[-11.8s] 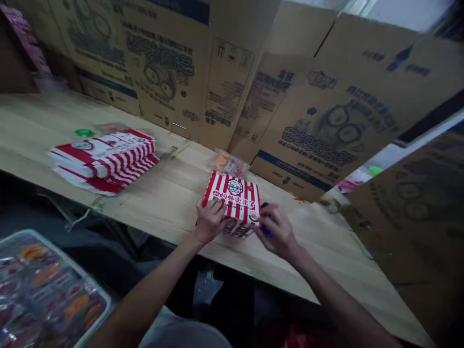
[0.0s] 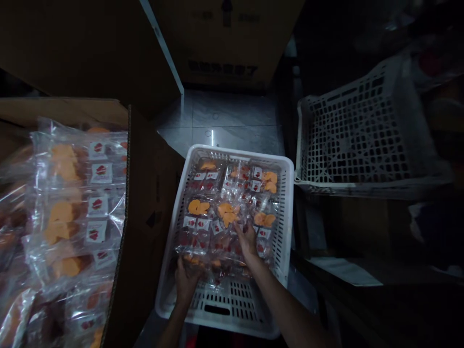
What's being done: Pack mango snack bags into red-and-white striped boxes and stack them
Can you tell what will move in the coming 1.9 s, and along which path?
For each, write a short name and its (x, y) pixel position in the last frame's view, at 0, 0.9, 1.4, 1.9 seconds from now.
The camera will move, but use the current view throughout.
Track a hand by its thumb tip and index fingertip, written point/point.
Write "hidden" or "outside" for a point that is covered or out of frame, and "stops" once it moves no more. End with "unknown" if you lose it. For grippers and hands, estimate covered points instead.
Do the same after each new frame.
bunch of clear mango snack bags: (215, 242) (222, 237) (226, 239) (225, 243)
left hand: (201, 268)/(186, 253) (203, 225)/(187, 216) (206, 231)/(195, 222) (209, 243)/(202, 231)

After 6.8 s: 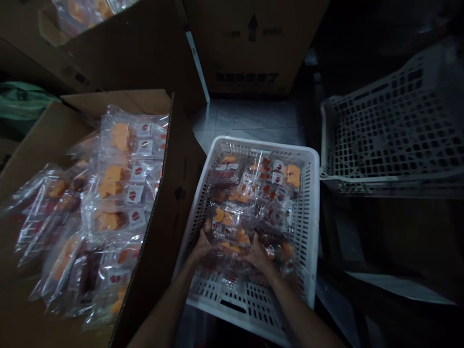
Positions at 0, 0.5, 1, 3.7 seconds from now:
right hand: (239, 258)/(254, 232) (239, 250)/(252, 229) (239, 250)/(241, 235) unknown

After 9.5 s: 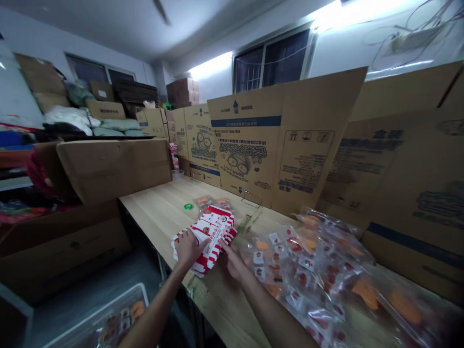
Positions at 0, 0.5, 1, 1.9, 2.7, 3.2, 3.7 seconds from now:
stack of flat red-and-white box blanks: (205, 235) (213, 266) (283, 330) outside outside outside outside
left hand: (206, 237)/(192, 234) (210, 265)/(200, 246) outside/(260, 296) outside outside outside outside
right hand: (219, 240)/(218, 238) (229, 266)/(230, 261) outside/(296, 332) outside outside outside outside

